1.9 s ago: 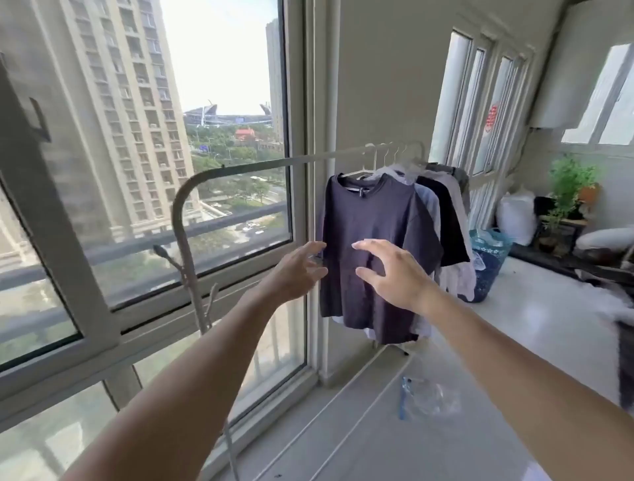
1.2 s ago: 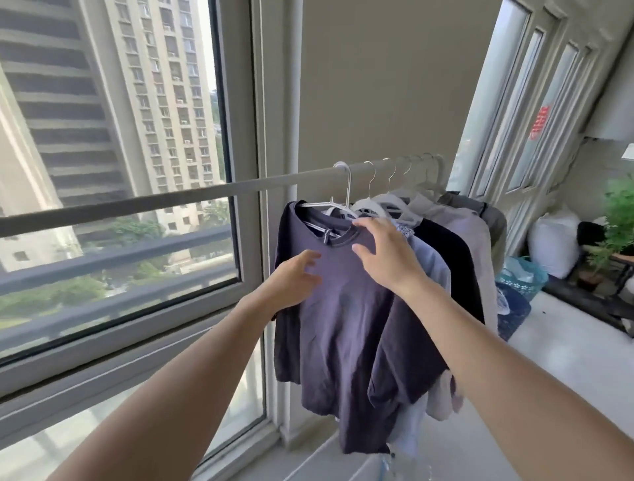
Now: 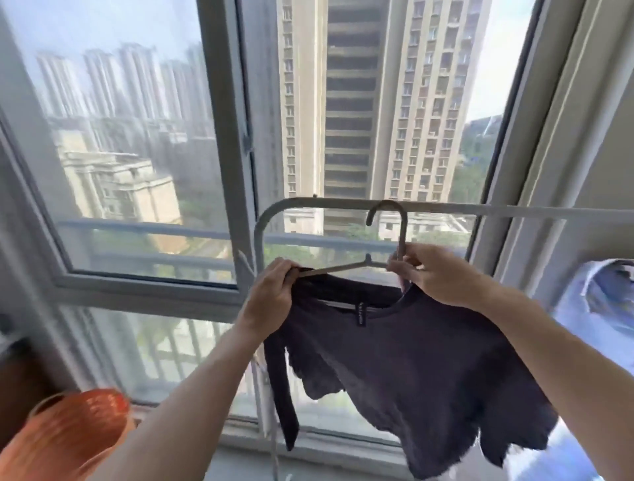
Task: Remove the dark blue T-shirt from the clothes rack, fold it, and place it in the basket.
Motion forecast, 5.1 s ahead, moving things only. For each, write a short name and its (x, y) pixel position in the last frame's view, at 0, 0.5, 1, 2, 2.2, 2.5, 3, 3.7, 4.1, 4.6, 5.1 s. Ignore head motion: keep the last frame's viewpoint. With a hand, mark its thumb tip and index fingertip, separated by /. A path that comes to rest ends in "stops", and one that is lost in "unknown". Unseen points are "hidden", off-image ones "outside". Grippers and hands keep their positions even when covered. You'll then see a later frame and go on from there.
dark blue T-shirt: (406, 372) (172, 409) outside outside outside outside outside outside outside outside outside
gray plastic hanger: (371, 272) (62, 307) outside outside outside outside outside stops
left hand: (295, 271)/(302, 275) outside outside outside outside outside outside unknown
right hand: (388, 266)/(391, 272) (47, 304)/(55, 312) outside outside outside outside outside outside outside outside outside

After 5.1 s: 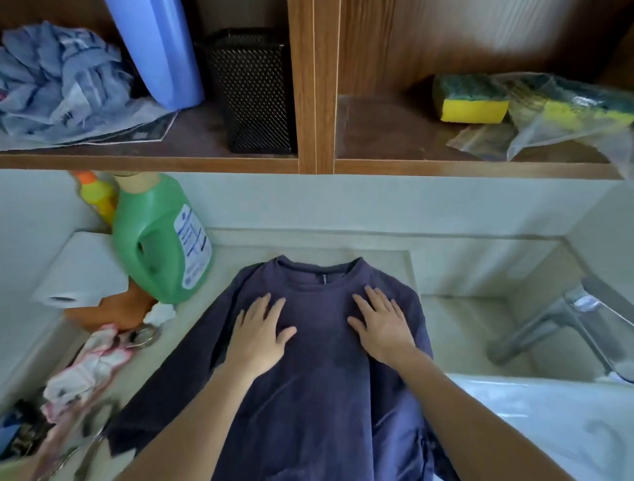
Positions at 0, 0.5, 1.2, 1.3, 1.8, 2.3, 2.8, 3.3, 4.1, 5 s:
dark blue T-shirt: (312, 402) (312, 384) (291, 405) (295, 411) (310, 421) (311, 412) (305, 414) (308, 408) (296, 406) (271, 469)
left hand: (289, 323)/(279, 298) (283, 313)/(274, 288) (361, 389)/(352, 356) (357, 409)/(348, 371) (359, 412)/(350, 371) (361, 409)/(351, 366) (358, 418)/(364, 414) (316, 325)/(297, 333) (285, 331)/(254, 299) outside
right hand: (351, 314)/(357, 293) (353, 293)/(358, 271) (452, 390)/(465, 403) (481, 373)/(493, 393) (465, 326)/(469, 337) (447, 339)/(449, 348) (430, 286)/(424, 282) (390, 337)/(404, 316) (379, 357)/(388, 335) outside

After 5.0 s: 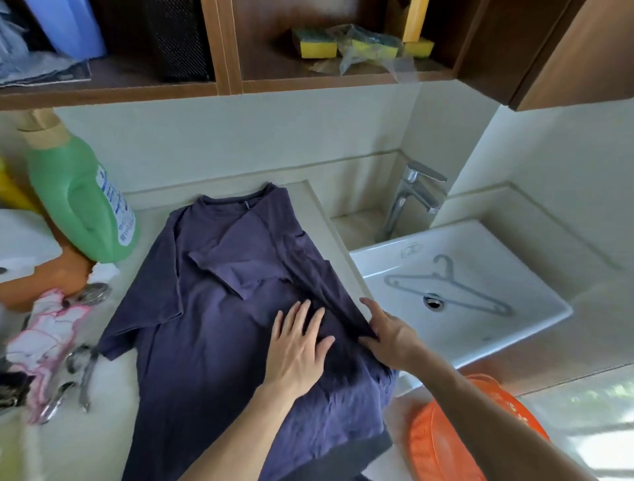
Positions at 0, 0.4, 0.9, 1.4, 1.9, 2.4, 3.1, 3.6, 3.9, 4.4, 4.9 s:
dark blue T-shirt: (253, 327) (254, 330) (266, 322) (261, 345) (252, 337) (255, 332) (272, 329) (257, 307) (249, 291) (239, 296) (246, 284)
left hand: (326, 336)/(316, 311) (328, 351)/(316, 321) (273, 274)/(247, 264) (249, 288)/(240, 265) (324, 313)/(307, 297) (322, 306)/(306, 282) (227, 259)/(216, 251) (236, 242)/(226, 242) (218, 214)/(214, 220) (224, 244)/(204, 232) (213, 234)/(202, 242)
right hand: (360, 337)/(361, 303) (406, 307)/(404, 303) (399, 348)/(417, 343) (372, 406)/(362, 366) (399, 410)/(412, 409) (380, 397)/(381, 406) (379, 347)/(376, 346) (307, 255)/(302, 252) (286, 240)/(292, 226) (277, 247)/(282, 236) (271, 201)/(279, 191)

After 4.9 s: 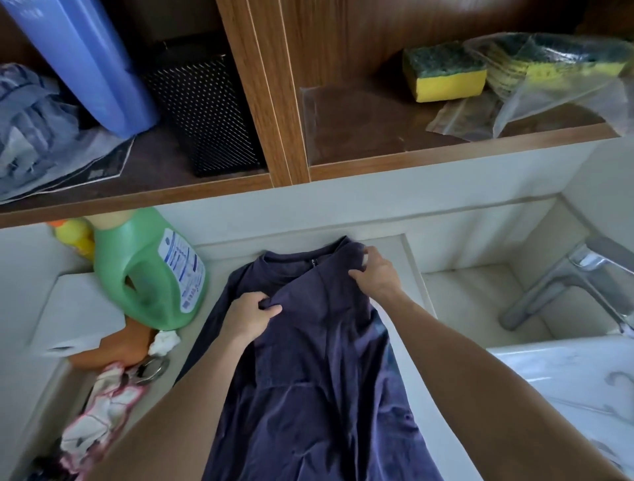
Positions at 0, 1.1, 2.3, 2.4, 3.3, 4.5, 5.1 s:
dark blue T-shirt: (307, 382) (287, 439) (321, 408) (319, 413) (316, 472) outside outside
left hand: (278, 306)/(265, 316) (223, 417)/(202, 380) (299, 387)/(282, 349) (312, 410)/(296, 370) (275, 451)/(263, 414) outside outside
right hand: (352, 268)/(365, 252) (303, 380)/(297, 351) (322, 342)/(314, 324) (314, 353)/(313, 327) outside/(318, 451) outside outside

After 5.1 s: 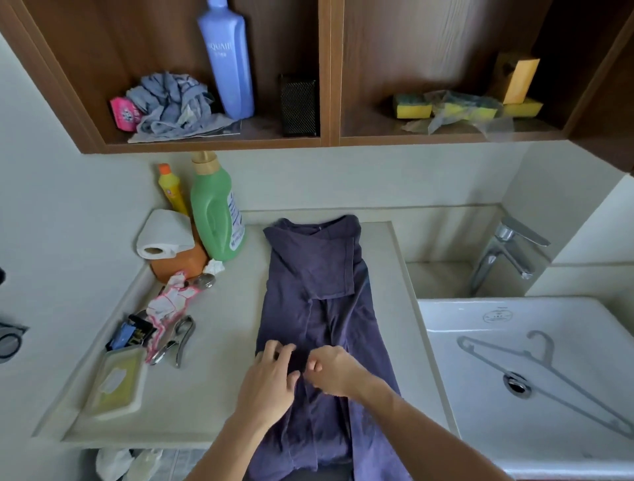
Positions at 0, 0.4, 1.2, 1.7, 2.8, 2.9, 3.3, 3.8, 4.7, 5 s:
dark blue T-shirt: (319, 342) (319, 321) (321, 297) (322, 292) (326, 339) (324, 338) (323, 340) (327, 299) (332, 314) (333, 319)
left hand: (297, 372)/(293, 350) (293, 318)/(279, 319) (283, 254)/(280, 242) (287, 225)/(283, 223) (277, 300)/(271, 288) (276, 285)/(266, 284) (286, 291)/(278, 282) (263, 267)/(271, 253) (281, 275)/(256, 265) (281, 286)/(272, 279)
right hand: (313, 370)/(314, 381) (322, 289)/(322, 275) (337, 240)/(343, 240) (356, 222)/(356, 220) (362, 276)/(379, 267) (364, 265)/(381, 263) (361, 278)/(367, 276) (374, 249)/(362, 240) (365, 262)/(379, 249) (367, 274)/(369, 267)

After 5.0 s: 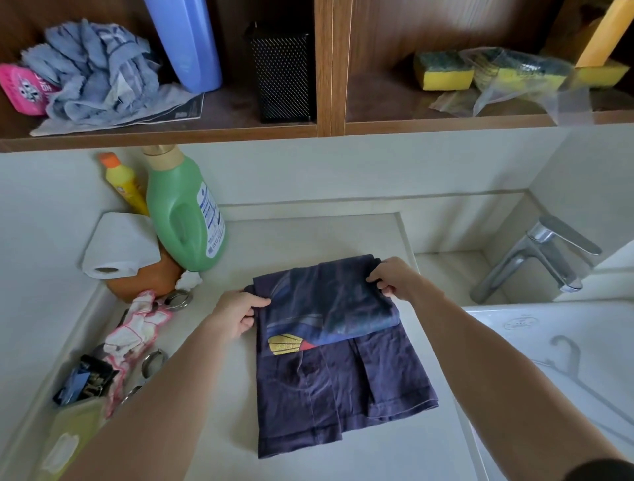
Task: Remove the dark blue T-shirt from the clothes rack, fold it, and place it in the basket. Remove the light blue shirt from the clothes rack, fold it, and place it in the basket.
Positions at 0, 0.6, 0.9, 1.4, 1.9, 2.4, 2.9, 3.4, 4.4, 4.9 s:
dark blue T-shirt: (335, 345) (322, 300) (323, 308) (322, 325) (441, 408) outside outside outside outside outside
left hand: (270, 308)/(259, 300) (242, 327)/(260, 315) (275, 314)/(263, 317) (260, 317)/(262, 325) (360, 347)/(359, 350) outside outside outside outside unknown
right hand: (374, 286)/(376, 277) (392, 280)/(386, 280) (373, 297)/(391, 277) (360, 280)/(364, 287) (525, 380)/(525, 394) outside outside outside outside unknown

